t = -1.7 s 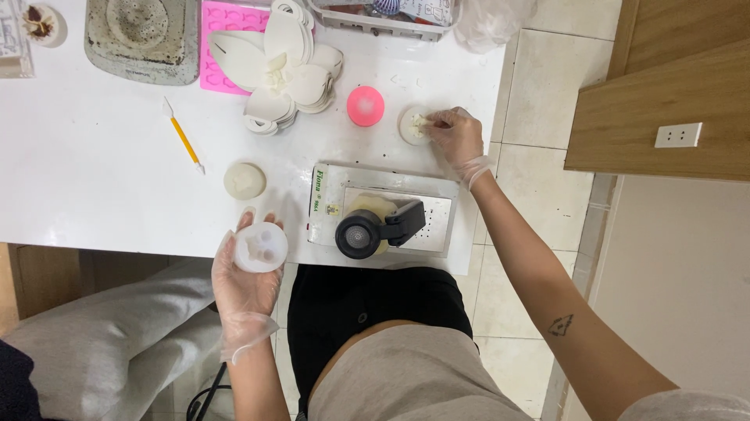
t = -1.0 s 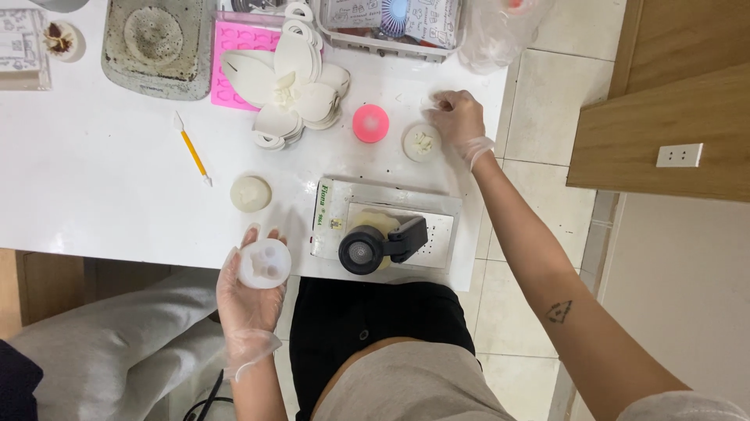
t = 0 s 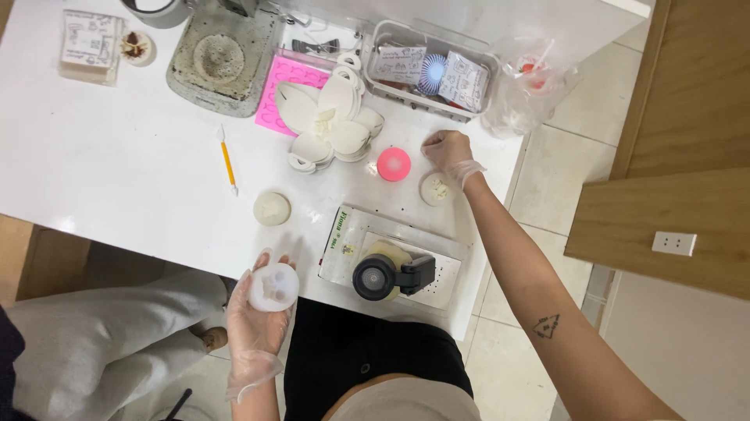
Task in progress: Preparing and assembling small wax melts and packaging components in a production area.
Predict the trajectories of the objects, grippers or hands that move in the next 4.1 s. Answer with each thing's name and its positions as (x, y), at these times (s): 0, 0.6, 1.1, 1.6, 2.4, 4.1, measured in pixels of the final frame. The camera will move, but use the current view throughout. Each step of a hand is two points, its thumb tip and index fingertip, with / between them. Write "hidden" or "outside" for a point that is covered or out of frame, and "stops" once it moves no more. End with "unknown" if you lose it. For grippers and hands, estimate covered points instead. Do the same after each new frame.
round translucent silicone mold: (273, 287) (268, 303) (258, 314) (228, 259) (162, 105) hidden
left hand: (246, 275)/(267, 258) (238, 299)/(260, 272) (222, 321)/(251, 286) (183, 255)/(233, 218) (88, 18)/(227, 58) unknown
right hand: (424, 149)/(426, 145) (335, 111)/(337, 110) (332, 111)/(331, 110) (357, 142)/(352, 128) (289, 205)/(295, 186) (336, 8)/(342, 2)

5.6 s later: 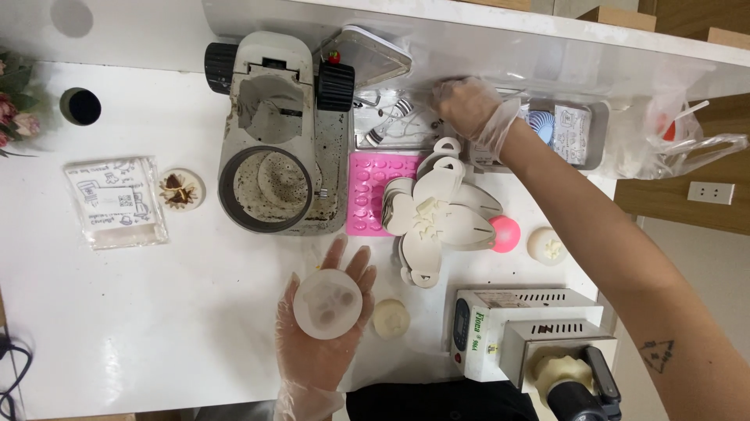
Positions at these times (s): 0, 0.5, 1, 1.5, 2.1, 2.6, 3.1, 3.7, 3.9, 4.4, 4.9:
round translucent silicone mold: (327, 304) (327, 304) (330, 299) (350, 256) (399, 266) (320, 318) (323, 312) (333, 310) (330, 311) (331, 317) (319, 316)
white candle wick with metal tab: hidden hidden hidden hidden hidden hidden hidden (419, 101) (425, 101) (451, 116) (520, 301)
left hand: (289, 277)/(336, 242) (288, 280)/(340, 244) (288, 272)/(345, 236) (311, 230)/(362, 200) (364, 247)/(402, 208) (295, 295)/(329, 277) (305, 292)/(319, 283) (325, 301)/(332, 290) (325, 301)/(329, 292) (334, 312)/(326, 298) (317, 309)/(295, 293)
right hand: (440, 103)/(434, 95) (406, 113)/(399, 89) (397, 111)/(405, 110) (430, 145)/(422, 149) (433, 266)/(421, 256) (458, 145)/(462, 139) (434, 104)/(433, 96) (429, 112)/(428, 108) (434, 113)/(433, 111) (459, 116)/(457, 119) (538, 290)/(524, 281)

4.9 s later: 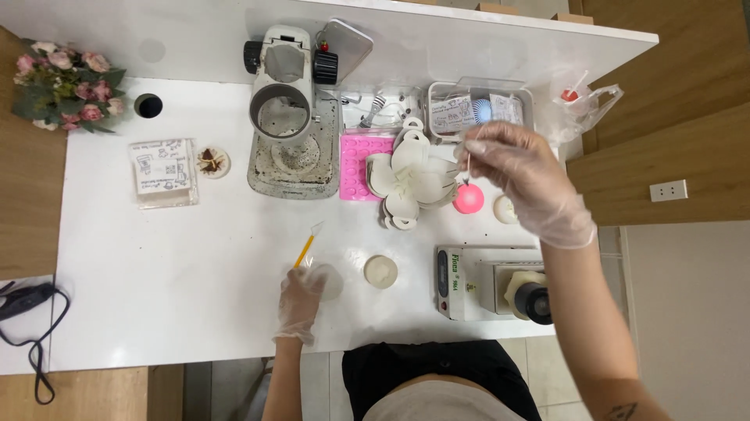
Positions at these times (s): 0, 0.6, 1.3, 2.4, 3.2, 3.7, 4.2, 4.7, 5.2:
round translucent silicone mold: (323, 282) (456, 250) (517, 264) (625, 293) (682, 301) (682, 292) (669, 288) (525, 271) (409, 297)
white candle wick with metal tab: (468, 157) (471, 234) (525, 252) (697, 351) outside outside outside (727, 357) (731, 341)
left hand: (322, 272)/(303, 263) (440, 243)/(441, 218) (523, 285)/(510, 226) (632, 288)/(618, 250) (686, 273)/(659, 280) (683, 265)/(662, 271) (670, 262)/(654, 267) (520, 264)/(507, 247) (420, 290)/(407, 280)
right hand: (478, 143)/(467, 139) (478, 235)/(475, 230) (537, 256)/(531, 247) (708, 334)/(708, 301) (741, 336)/outside (746, 317)/outside (732, 308)/outside (740, 331)/(712, 322) (742, 297)/(713, 317)

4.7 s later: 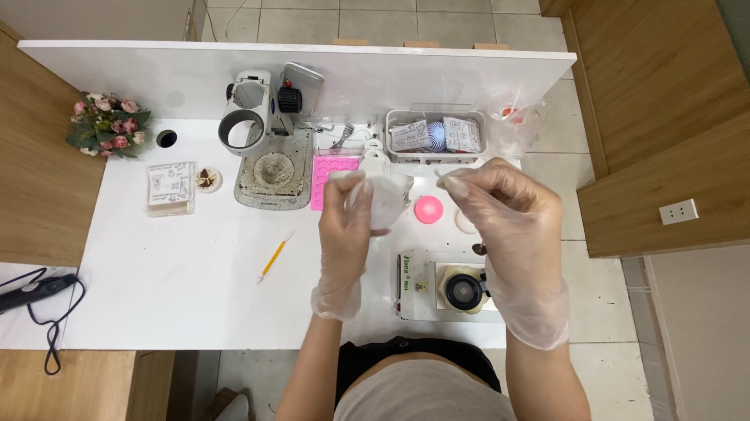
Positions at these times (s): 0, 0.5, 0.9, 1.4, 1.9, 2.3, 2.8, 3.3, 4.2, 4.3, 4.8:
round translucent silicone mold: (380, 202) (361, 286) (363, 290) (347, 283) (323, 235) (306, 226) (302, 264) (309, 244) (285, 228) (284, 229) (288, 235)
white candle wick with metal tab: (462, 210) (472, 202) (480, 203) (381, 211) (340, 242) (319, 230) hidden hidden hidden hidden hidden
left hand: (370, 193)/(363, 182) (368, 277)/(361, 271) (377, 296)/(372, 280) (340, 282)/(339, 270) (305, 241)/(307, 214) (289, 227)/(291, 208) (294, 260)/(298, 247) (305, 240)/(304, 228) (278, 218)/(284, 222) (278, 218)/(283, 222) (282, 226)/(284, 227)
right hand: (452, 180)/(451, 185) (467, 161)/(451, 181) (475, 165)/(463, 184) (376, 210)/(375, 212) (331, 240)/(336, 233) (306, 230)/(311, 221) (306, 265)/(317, 258) (314, 246)/(322, 242) (344, 132)/(345, 132) (343, 135)/(343, 133) (329, 105)/(333, 104)

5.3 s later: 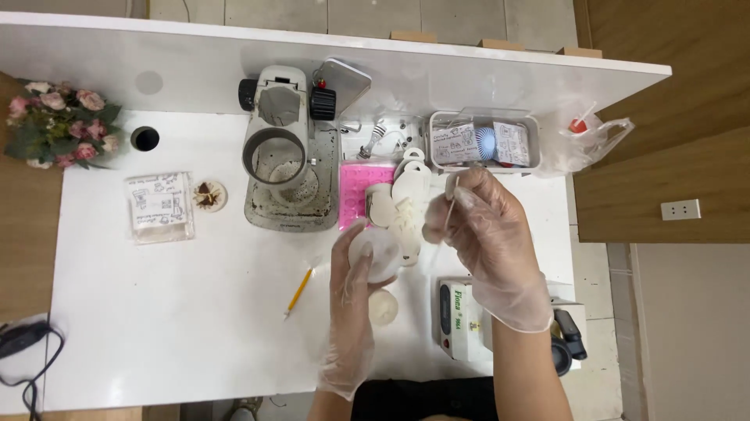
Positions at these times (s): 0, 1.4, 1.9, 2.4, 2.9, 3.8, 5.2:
round translucent silicone mold: (375, 255) (570, 343) (570, 345) (585, 342) (589, 340) (604, 343) (602, 339)
white candle wick with metal tab: (450, 206) outside (637, 396) (656, 405) (649, 395) (660, 407) (664, 405)
left hand: (364, 248)/(358, 223) (542, 356)/(524, 317) (543, 340)/(535, 338) (556, 337)/(543, 335) (562, 332)/(550, 332) (576, 345)/(559, 322) (571, 340)/(554, 317)
right hand: (465, 194)/(455, 195) (644, 416)/(673, 415) (623, 387)/(640, 381) (639, 392)/(658, 389) (626, 375)/(648, 379) (627, 385)/(656, 390) (632, 378)/(661, 378)

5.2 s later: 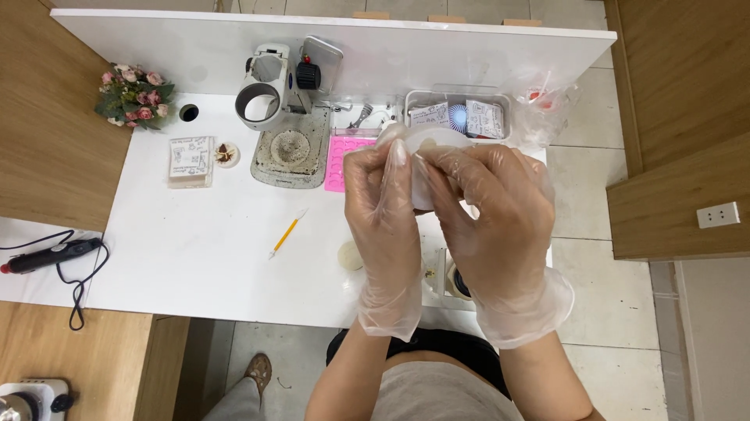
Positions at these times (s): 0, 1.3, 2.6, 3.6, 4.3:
round translucent silicone mold: (431, 167) (435, 168) (482, 195) (460, 180) (466, 181)
white candle wick with metal tab: (450, 191) (460, 205) (509, 231) (490, 215) (484, 213)
left hand: (394, 155)/(398, 154) (421, 185)/(399, 162) (479, 214)/(443, 182) (426, 175)/(420, 158) (425, 178)/(427, 159)
right hand: (427, 172)/(434, 157) (434, 188)/(446, 172) (484, 196)/(495, 199) (450, 184)/(463, 170) (454, 184)/(467, 173)

